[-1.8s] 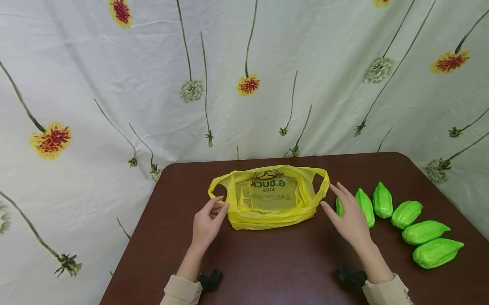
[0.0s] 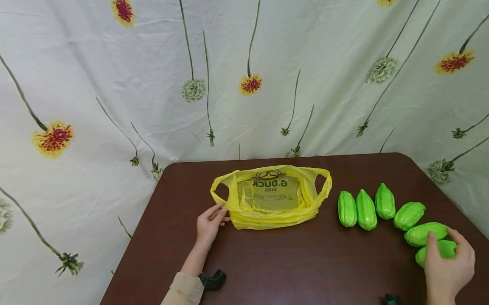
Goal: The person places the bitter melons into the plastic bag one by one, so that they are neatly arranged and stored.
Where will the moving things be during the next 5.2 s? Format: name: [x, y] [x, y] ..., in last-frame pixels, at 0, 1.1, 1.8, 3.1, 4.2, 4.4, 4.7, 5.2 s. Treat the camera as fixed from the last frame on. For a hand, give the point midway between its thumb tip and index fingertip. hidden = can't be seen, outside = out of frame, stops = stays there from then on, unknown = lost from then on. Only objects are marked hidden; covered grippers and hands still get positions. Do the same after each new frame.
green bitter melon: [439, 253] [439, 253] [439, 254] [431, 239] [369, 197] [356, 191] [335, 186] [299, 179]
right hand: [430, 229] [448, 246] [439, 246] [429, 232] [362, 188] [350, 182] [330, 176] [292, 171]

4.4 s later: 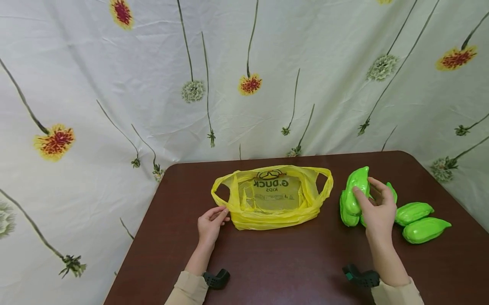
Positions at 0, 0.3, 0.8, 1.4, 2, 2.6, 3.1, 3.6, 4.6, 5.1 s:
green bitter melon: [357, 191] [336, 185] [299, 179] [271, 178] [255, 186] [248, 189] [246, 192] stops
right hand: [351, 182] [330, 176] [292, 171] [262, 171] [246, 179] [238, 181] [236, 184] [237, 187] [249, 181] [267, 178]

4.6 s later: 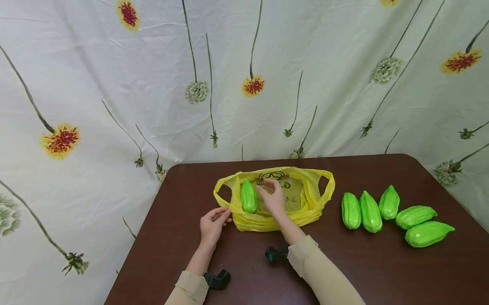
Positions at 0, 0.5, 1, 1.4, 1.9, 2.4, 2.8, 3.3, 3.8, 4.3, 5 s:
right hand: [251, 182] [269, 179] [293, 177] [318, 173] [348, 173] [375, 180] [393, 187] [413, 199] [430, 210] [436, 220] [421, 226]

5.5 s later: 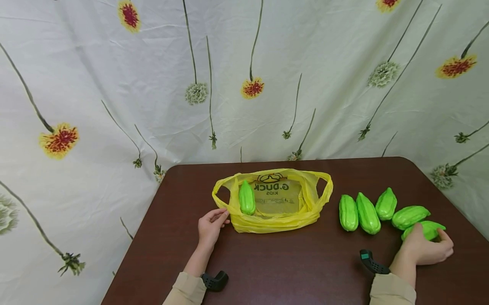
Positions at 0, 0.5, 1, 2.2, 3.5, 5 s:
green bitter melon: [423, 232] [424, 227] [419, 216] [378, 193] [335, 183] [281, 189]
right hand: [417, 227] [419, 223] [412, 211] [371, 186] [327, 176] [272, 182]

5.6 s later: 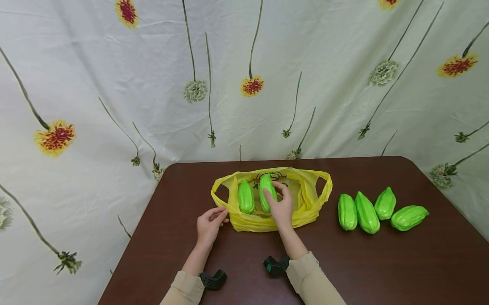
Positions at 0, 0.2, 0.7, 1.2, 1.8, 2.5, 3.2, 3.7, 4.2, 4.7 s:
green bitter melon: [267, 193] [266, 195] [264, 198] stops
right hand: [258, 185] [257, 187] [255, 190] [253, 193] [252, 194] [256, 197] [256, 196] [268, 187] [293, 175] [322, 172]

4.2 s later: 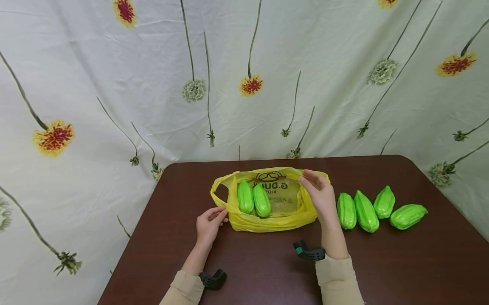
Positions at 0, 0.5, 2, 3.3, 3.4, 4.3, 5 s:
green bitter melon: [408, 216] [408, 216] [408, 216] [409, 216] [409, 216] [412, 214] [401, 193]
right hand: [293, 175] [321, 172] [400, 202] [399, 211] [399, 210] [401, 209] [390, 190]

